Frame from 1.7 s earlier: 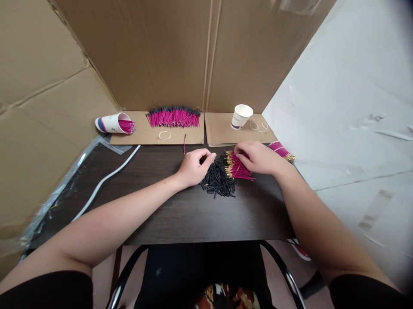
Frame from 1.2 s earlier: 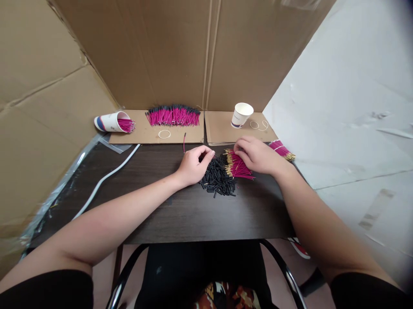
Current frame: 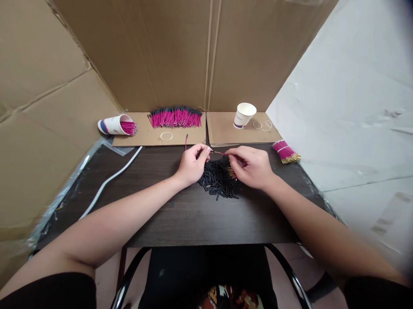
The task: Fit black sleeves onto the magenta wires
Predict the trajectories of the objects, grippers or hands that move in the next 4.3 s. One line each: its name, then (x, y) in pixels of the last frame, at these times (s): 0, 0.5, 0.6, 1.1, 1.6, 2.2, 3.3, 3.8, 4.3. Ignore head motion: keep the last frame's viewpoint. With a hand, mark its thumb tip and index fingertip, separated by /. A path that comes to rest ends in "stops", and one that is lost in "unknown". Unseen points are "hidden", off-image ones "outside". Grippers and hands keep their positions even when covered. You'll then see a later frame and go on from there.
magenta wire: (221, 153) (221, 155) (221, 155) (221, 155) (221, 155) (221, 155) (219, 153) (202, 143) (180, 139)
black sleeve: (211, 151) (215, 152) (215, 153) (218, 154) (218, 154) (218, 155) (223, 156) (192, 132) (183, 134)
left hand: (212, 147)/(210, 154) (214, 150)/(214, 155) (214, 150)/(214, 156) (216, 152)/(215, 158) (215, 152)/(215, 157) (218, 154)/(216, 158) (223, 158)/(222, 157) (200, 138)/(198, 143) (182, 142)/(181, 143)
right hand: (232, 156)/(224, 158) (230, 157)/(222, 159) (230, 158)/(222, 158) (231, 158)/(223, 159) (232, 156)/(223, 158) (231, 157)/(223, 158) (225, 156)/(233, 156) (224, 163)/(230, 161) (224, 167)/(224, 167)

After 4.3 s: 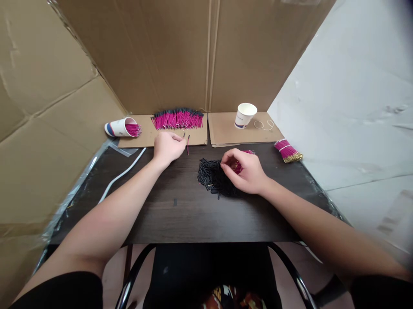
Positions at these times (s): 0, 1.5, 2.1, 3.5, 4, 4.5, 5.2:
magenta wire: hidden hidden hidden hidden hidden (210, 184) (228, 151)
left hand: (184, 143)/(183, 144) (189, 144)/(185, 142) (189, 144)/(188, 141) (207, 158)/(207, 158) (206, 158)/(208, 158) (215, 160)/(217, 160) (214, 161)/(216, 162)
right hand: (225, 166)/(225, 167) (216, 182)/(216, 185) (212, 186)/(212, 189) (211, 182)/(214, 185) (216, 185)/(214, 187) (214, 181)/(216, 187) (229, 151)/(226, 153)

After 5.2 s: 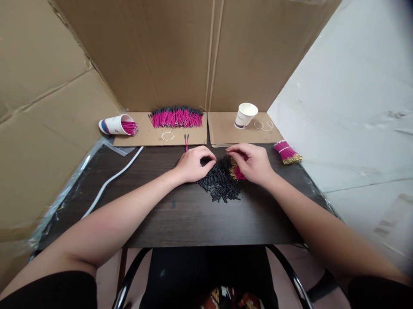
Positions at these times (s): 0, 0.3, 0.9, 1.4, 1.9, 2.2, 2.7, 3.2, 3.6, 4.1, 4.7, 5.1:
magenta wire: (229, 152) (227, 150) (224, 153) (226, 155) (225, 157) (224, 157) stops
left hand: (214, 161)/(215, 163) (216, 169)/(214, 167) (216, 169)/(216, 170) (214, 160)/(213, 162) (214, 156)/(212, 158) (214, 157)/(212, 159) (215, 159)/(213, 161) (216, 158)/(214, 161) (216, 159)/(214, 161) (219, 160)/(217, 159) (221, 159)/(220, 155) (224, 160)/(221, 159)
right hand: (230, 152)/(226, 153) (230, 153)/(222, 152) (231, 154)/(226, 155) (233, 155)/(230, 154) (232, 157)/(229, 157) (232, 157)/(228, 157) (230, 158)/(226, 159) (229, 159)/(223, 159) (228, 159)/(223, 159) (229, 158)/(225, 158) (226, 155)/(230, 154) (222, 160)/(230, 160)

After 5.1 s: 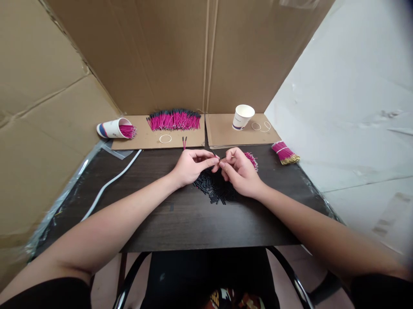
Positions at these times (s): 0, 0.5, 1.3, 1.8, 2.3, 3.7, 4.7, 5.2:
magenta wire: (218, 160) (181, 144) stops
black sleeve: (216, 156) (178, 132) (182, 138) hidden hidden hidden hidden hidden
left hand: (221, 162)/(219, 161) (181, 138)/(180, 139) (185, 143)/(182, 145) (199, 150)/(198, 150) (207, 171)/(208, 171) (214, 163)/(213, 164) (217, 163)/(217, 164) (218, 162)/(218, 162)
right hand: (220, 162)/(228, 162) (237, 156)/(236, 157) (247, 167)/(241, 168) (245, 165)/(243, 169) (226, 163)/(222, 165) stops

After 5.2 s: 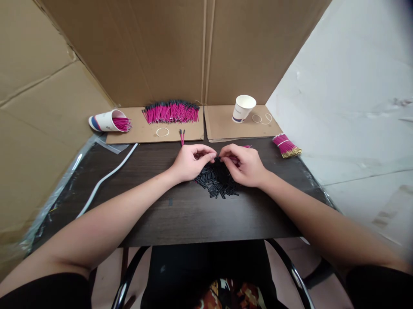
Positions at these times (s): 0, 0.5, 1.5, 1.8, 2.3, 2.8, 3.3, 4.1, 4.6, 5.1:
magenta wire: (218, 157) (218, 157) (219, 155) (219, 151) (222, 151) (206, 144) (176, 134) (178, 137) stops
black sleeve: (217, 157) (217, 156) (217, 155) (217, 151) (224, 142) (206, 136) (173, 126) (178, 131) hidden hidden
left hand: (217, 156)/(217, 156) (218, 156)/(218, 158) (216, 155)/(215, 155) (217, 158)/(216, 152) (221, 162)/(220, 160) (207, 151)/(204, 154) (180, 139)/(176, 143) (184, 143)/(178, 147) (203, 157)/(199, 157) (209, 161)/(211, 159)
right hand: (226, 159)/(221, 160) (225, 159)/(220, 161) (224, 157)/(223, 160) (224, 152)/(222, 154) (218, 156)/(221, 156) (219, 157)/(219, 156) (219, 159)/(220, 159) (234, 156)/(232, 157) (241, 151)/(238, 150) (240, 148)/(239, 152)

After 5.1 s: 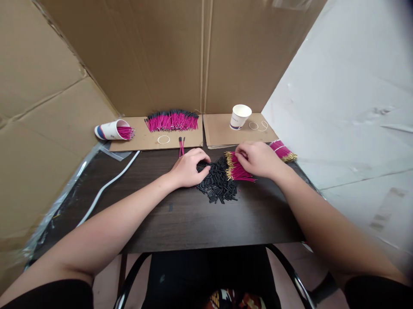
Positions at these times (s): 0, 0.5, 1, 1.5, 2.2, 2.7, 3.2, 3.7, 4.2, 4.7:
black sleeve: hidden hidden hidden hidden (213, 159) (214, 159) (214, 159) (214, 160) (216, 159) (223, 147)
left hand: (208, 167)/(210, 165) (209, 165)/(210, 166) (209, 158)/(208, 159) (210, 159)/(209, 160) (211, 161)/(211, 161) (211, 161)/(211, 161) (212, 161)/(211, 161) (212, 161)/(212, 162) (214, 163)/(213, 158) (218, 167)/(218, 164)
right hand: (238, 154)/(237, 158) (226, 156)/(219, 158) (225, 157)/(222, 160) (225, 157)/(223, 161) (223, 159)/(220, 162) (222, 159)/(219, 161) (221, 160)/(219, 163) (222, 160)/(221, 163) (224, 156)/(223, 159) (220, 156)/(223, 160)

